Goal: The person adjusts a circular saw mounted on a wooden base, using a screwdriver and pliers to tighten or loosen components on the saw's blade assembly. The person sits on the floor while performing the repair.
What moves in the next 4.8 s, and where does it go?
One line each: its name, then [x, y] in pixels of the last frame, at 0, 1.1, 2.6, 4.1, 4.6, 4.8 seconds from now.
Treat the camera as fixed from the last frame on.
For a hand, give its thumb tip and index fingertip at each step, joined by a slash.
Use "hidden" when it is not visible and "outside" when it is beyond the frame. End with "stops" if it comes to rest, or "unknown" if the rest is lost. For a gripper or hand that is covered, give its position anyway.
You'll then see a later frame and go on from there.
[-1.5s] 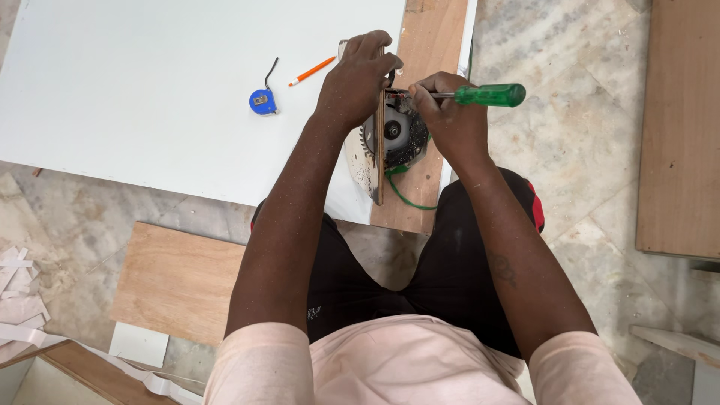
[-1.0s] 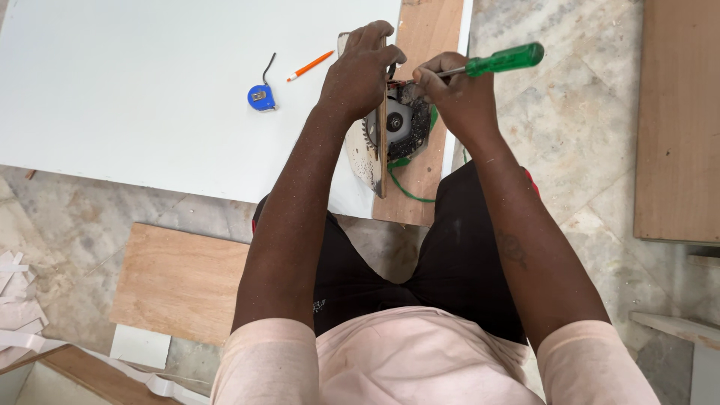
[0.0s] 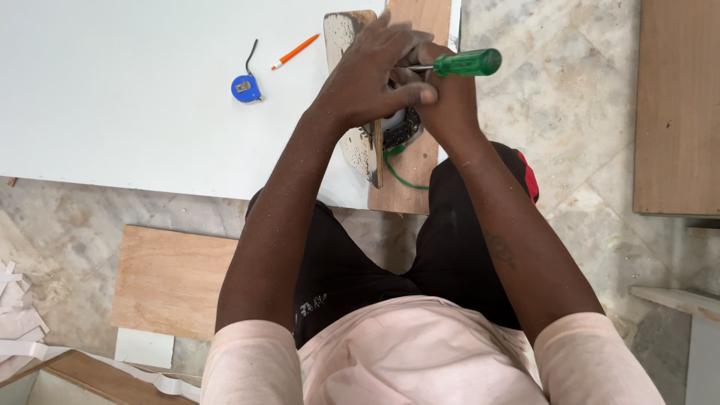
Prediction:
circular saw with wooden base: [377, 121] [379, 107] [375, 137] [385, 139] stops
green-handled screwdriver: [441, 66] [474, 111] [535, 85] [446, 81] [442, 85] [456, 115]
left hand: [432, 99]/[423, 35] outside/[367, 24] [382, 52]/[389, 59] [391, 107]/[400, 87] [385, 101]/[399, 88] [364, 101]/[380, 63]
right hand: [399, 72]/[404, 66] [446, 96]/[436, 95] [508, 74]/[476, 72] [412, 78]/[416, 83] [406, 83]/[414, 92] [422, 100]/[425, 107]

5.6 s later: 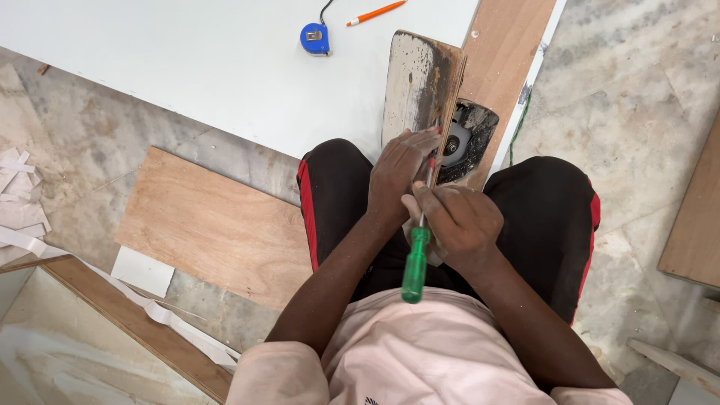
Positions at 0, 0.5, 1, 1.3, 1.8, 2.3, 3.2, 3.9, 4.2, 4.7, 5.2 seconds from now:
circular saw with wooden base: [436, 118] [453, 116] [450, 127] [442, 132] [438, 132] [444, 134] [457, 134] [448, 137] [445, 138] [451, 139] [451, 138]
green-handled screwdriver: [421, 231] [510, 229] [603, 180] [556, 168] [540, 162] [538, 146] [539, 55] [488, 19] [479, 10] [475, 36] [467, 61]
left hand: [439, 160]/[438, 138] [436, 138]/[458, 107] [482, 48]/[487, 45] [441, 74]/[469, 68] [443, 79]/[466, 82] [446, 85]/[467, 91] [480, 91]/[471, 93] [468, 79]/[463, 76] [461, 75]/[461, 73] [466, 82]/[469, 70] [462, 90]/[459, 86]
right hand: [405, 200]/[420, 189] [478, 194]/[480, 198] [587, 157]/[567, 150] [537, 144]/[527, 141] [510, 145]/[523, 132] [515, 128]/[504, 125] [522, 58]/[513, 71] [475, 39]/[489, 28] [469, 34]/[486, 14] [460, 68]/[480, 51] [465, 79]/[484, 66]

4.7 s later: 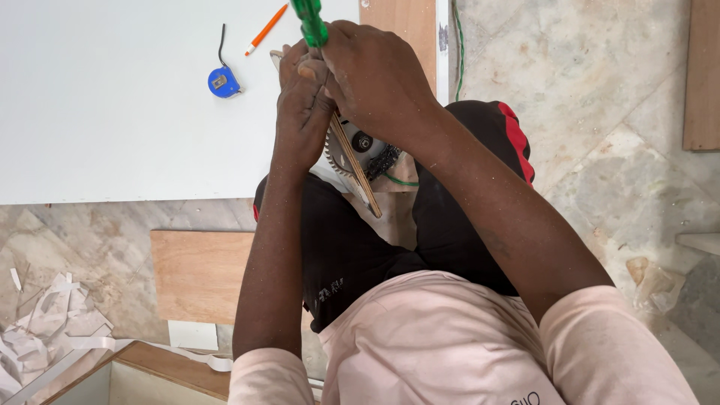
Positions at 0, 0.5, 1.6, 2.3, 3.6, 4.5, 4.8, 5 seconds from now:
circular saw with wooden base: [353, 142] [355, 140] [344, 143] [345, 139] [344, 157] [357, 150] [354, 144] [354, 140]
green-handled screwdriver: [316, 39] [321, 67] [354, 48] [334, 59] [341, 85] [361, 72] [340, 42] [339, 46]
red-handled pincer pliers: hidden hidden hidden hidden outside outside outside [487, 54]
left hand: [334, 85]/[340, 66] [337, 93]/[341, 85] [344, 95]/[345, 95] [339, 94]/[343, 98] [339, 115]/[340, 116] [353, 102]/[354, 100] [344, 86]/[353, 89] [346, 86]/[353, 89]
right hand: [313, 80]/[323, 55] [316, 93]/[332, 69] [385, 147]/[392, 134] [407, 109]/[410, 106] [468, 21]/[462, 43] outside outside [462, 66]/[487, 9]

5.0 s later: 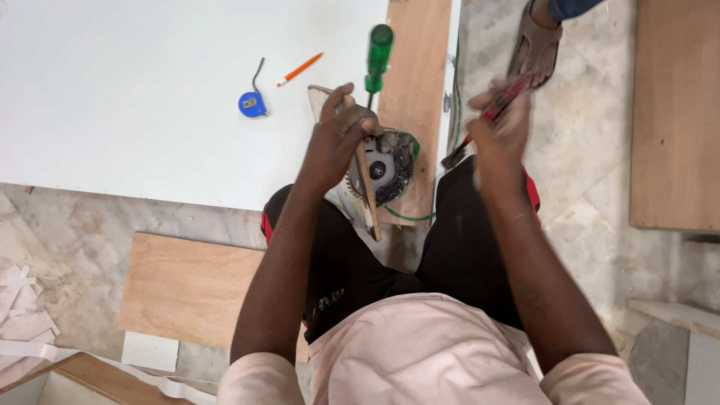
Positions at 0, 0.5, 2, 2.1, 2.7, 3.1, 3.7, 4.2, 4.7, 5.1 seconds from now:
circular saw with wooden base: [369, 166] [383, 164] [358, 173] [361, 173] [363, 176] [365, 171] [366, 165] [366, 166] [369, 166] [366, 174]
green-handled screwdriver: [372, 87] [371, 103] [422, 112] [426, 112] [432, 116] [424, 120] [415, 133] [411, 125] [421, 123] [432, 139]
red-handled pincer pliers: [486, 119] [446, 188] [448, 192] [451, 193] [450, 198] [457, 200] [455, 204] [457, 199] [462, 199] [473, 209]
left hand: [372, 119]/[376, 124] [380, 127]/[383, 132] [386, 135]/[389, 131] [387, 136]/[390, 132] [390, 135]/[396, 132] [390, 137]/[395, 135] [387, 139]/[391, 136] [385, 137]/[391, 134] [392, 138]/[394, 136] [392, 144]/[392, 139]
right hand: [471, 121]/[495, 82] [441, 200]/[454, 180] [442, 227]/[433, 207] [441, 232]/[432, 207] [426, 226]/[424, 189] [436, 235]/[444, 167] [427, 238]/[449, 174] [439, 230]/[431, 174] [442, 218]/[457, 172] [444, 223]/[459, 176]

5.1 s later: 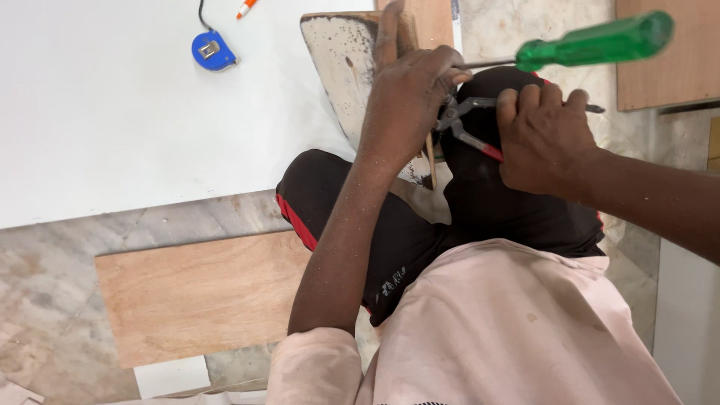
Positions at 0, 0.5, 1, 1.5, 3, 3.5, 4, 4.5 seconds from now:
circular saw with wooden base: [428, 124] [363, 86] [360, 98] [428, 118] [436, 113] [458, 110] [437, 113] [432, 121]
green-handled screwdriver: [526, 58] [522, 83] [508, 75] [490, 60] [470, 50] [457, 63] [474, 49] [485, 50]
red-handled pincer pliers: [495, 127] [493, 128] [492, 148] [484, 187] [493, 114] [500, 115] [492, 120] [487, 131]
right hand: [510, 157]/[519, 97] [508, 162]/[521, 117] [504, 179]/[507, 135] [501, 209]/[503, 203] [499, 150]/[488, 129] [504, 158]/[485, 125] [505, 144]/[494, 93] [506, 174]/[487, 103]

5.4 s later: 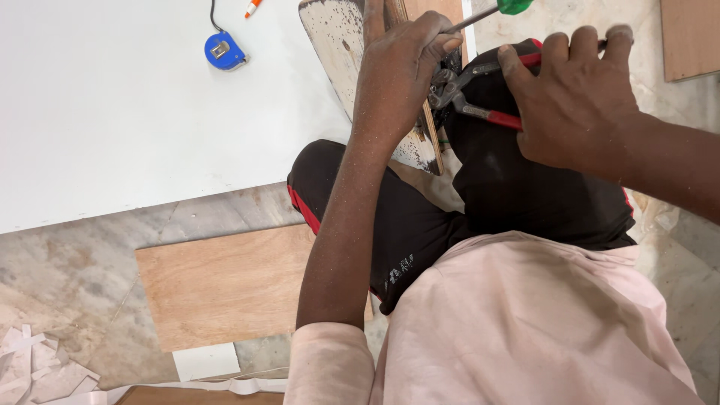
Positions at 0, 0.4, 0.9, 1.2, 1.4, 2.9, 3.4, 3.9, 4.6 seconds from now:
circular saw with wooden base: [424, 101] [427, 106] [424, 104] [425, 99] [423, 100] [415, 82] [416, 87] [425, 84] [413, 80]
green-handled screwdriver: [504, 7] [527, 14] [515, 30] [516, 30] [518, 29] [465, 6] [466, 20] [418, 80] [363, 149]
red-handled pincer pliers: [497, 92] [496, 95] [494, 99] [493, 97] [492, 93] [505, 140] [493, 121] [487, 126] [485, 117]
left hand: [458, 37]/[447, 38] [455, 42]/[445, 44] [452, 42]/[441, 37] [449, 41]/[438, 36] [447, 40]/[438, 35] [441, 31]/[433, 23] [444, 35]/[436, 32] outside [395, 140]/[394, 133]
right hand: [540, 124]/[514, 49] [523, 125]/[518, 50] [520, 137]/[518, 60] [522, 135]/[517, 63] [523, 128]/[525, 65] [519, 166]/[512, 152] [534, 129]/[479, 114] [521, 134]/[476, 124] [524, 127]/[485, 117]

